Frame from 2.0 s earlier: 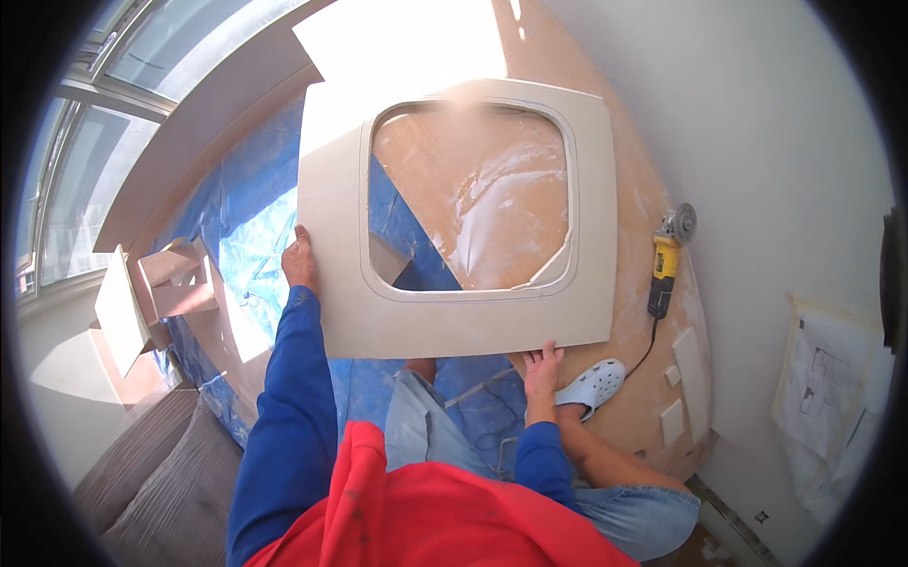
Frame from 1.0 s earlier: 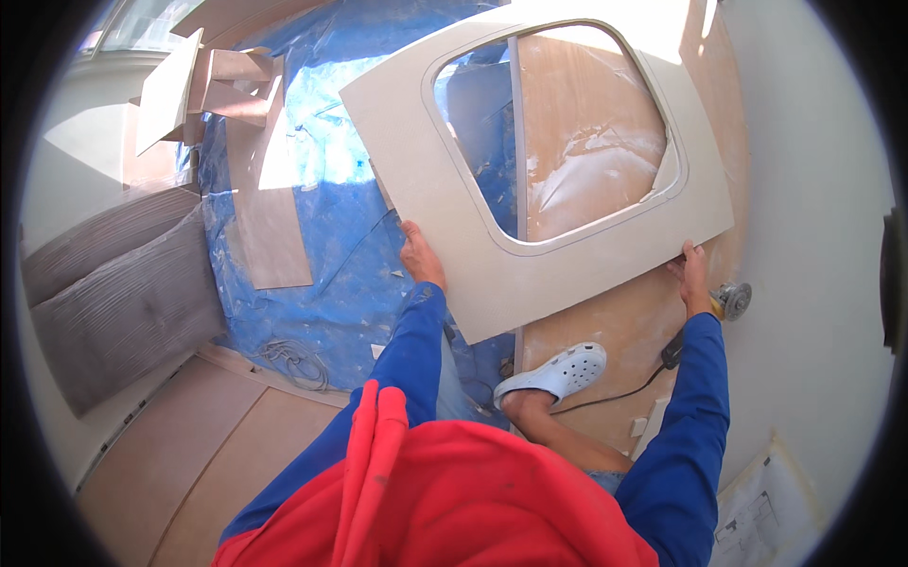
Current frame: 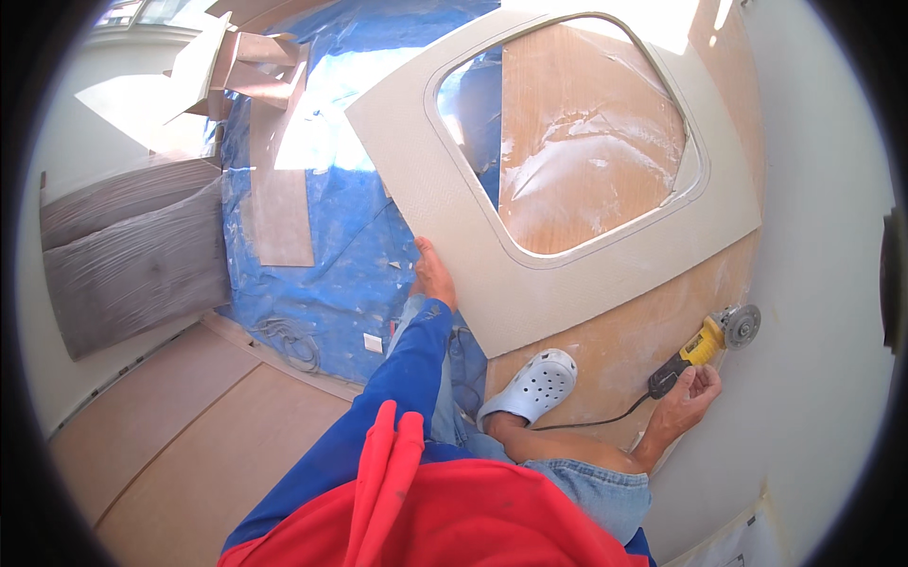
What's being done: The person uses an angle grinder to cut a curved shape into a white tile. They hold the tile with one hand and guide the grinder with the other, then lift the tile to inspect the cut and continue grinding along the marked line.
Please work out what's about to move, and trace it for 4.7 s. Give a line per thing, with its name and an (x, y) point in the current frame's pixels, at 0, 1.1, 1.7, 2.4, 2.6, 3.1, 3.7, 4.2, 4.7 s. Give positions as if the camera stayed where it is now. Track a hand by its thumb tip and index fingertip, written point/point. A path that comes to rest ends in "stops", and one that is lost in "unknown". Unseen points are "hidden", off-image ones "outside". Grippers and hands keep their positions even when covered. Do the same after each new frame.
yellow angle grinder: (701, 347) (700, 355) (685, 294) (549, 208) (558, 219) (594, 242) (514, 207) (439, 178) (441, 177)
left hand: (414, 237)/(442, 245) (416, 136)/(435, 134) (605, 281)/(596, 270) (567, 232)/(567, 217) (504, 193)/(574, 233) (562, 212)/(608, 245) (516, 212)/(510, 201) (448, 182)/(441, 175) (449, 182)/(442, 177)
right hand: (691, 368)/(708, 367) (672, 361)/(701, 376) (644, 333)/(670, 317) (525, 272)/(548, 237) (563, 285)/(534, 254) (598, 318)/(557, 278) (500, 265)/(526, 234) (444, 232)/(473, 202) (444, 233)/(472, 199)

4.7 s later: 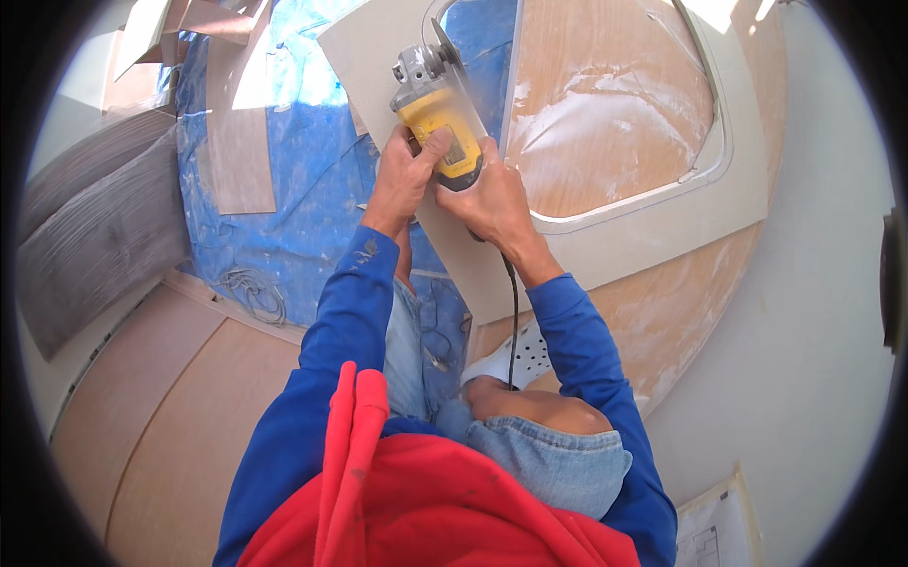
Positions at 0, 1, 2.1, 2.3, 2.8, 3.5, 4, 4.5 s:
yellow angle grinder: (438, 119) (437, 122) (460, 155) (462, 155) (461, 155) (456, 150) (450, 142) (434, 139)
left hand: (450, 127)/(436, 118) (448, 129)/(435, 121) (468, 163)/(453, 150) (467, 167)/(455, 154) (467, 166)/(455, 153) (462, 160)/(452, 147) (458, 150)/(447, 138) (436, 148)/(430, 134)
right hand: (438, 187)/(471, 146) (435, 190)/(469, 149) (453, 213)/(484, 181) (453, 213)/(484, 181) (453, 214)/(484, 182) (449, 205)/(482, 176) (443, 199)/(475, 167) (433, 197)/(466, 167)

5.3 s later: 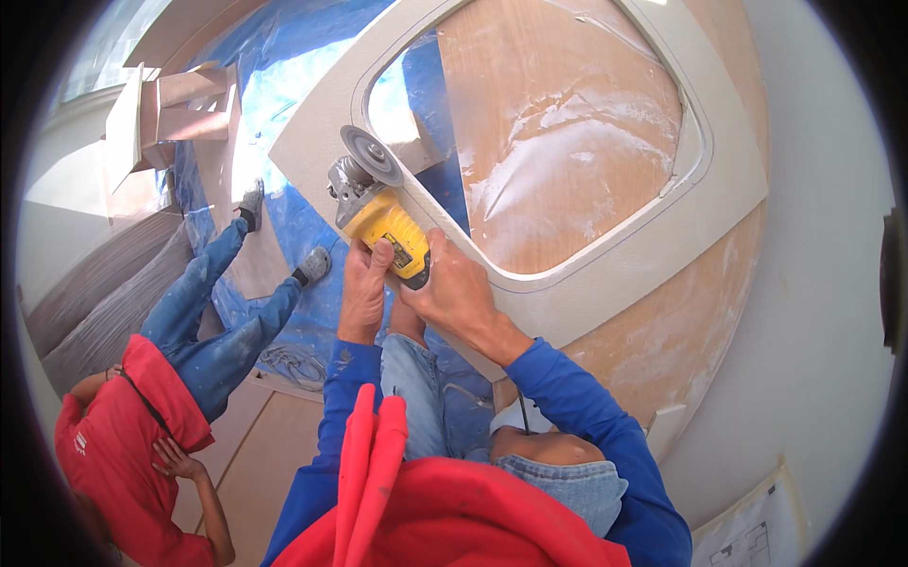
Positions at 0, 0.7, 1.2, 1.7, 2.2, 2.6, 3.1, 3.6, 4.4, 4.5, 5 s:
left hand: (382, 238)/(384, 218) (379, 237)/(383, 216) (379, 237)/(384, 216) (378, 238)/(382, 217) (379, 237)/(383, 217) (379, 238)/(381, 218) (384, 242)/(386, 221) (396, 250)/(392, 227) (386, 242)/(387, 221) (385, 241)/(387, 221) (378, 236)/(382, 218)

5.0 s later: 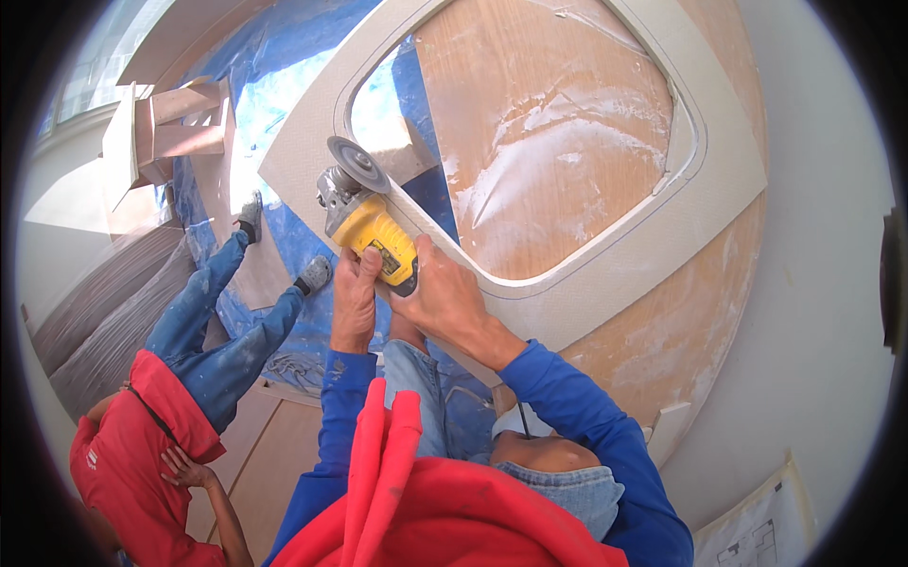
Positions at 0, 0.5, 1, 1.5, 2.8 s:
yellow angle grinder: (370, 227) (371, 230) (379, 241) (426, 263) (420, 244)
left hand: (368, 247)/(374, 228) (370, 250)/(376, 227) (385, 260)/(382, 235) (435, 282)/(423, 250) (420, 262)/(417, 239)
right hand: (397, 291)/(418, 249) (397, 290)/(417, 247) (409, 302)/(428, 260) (445, 319)/(465, 279) (429, 304)/(454, 262)

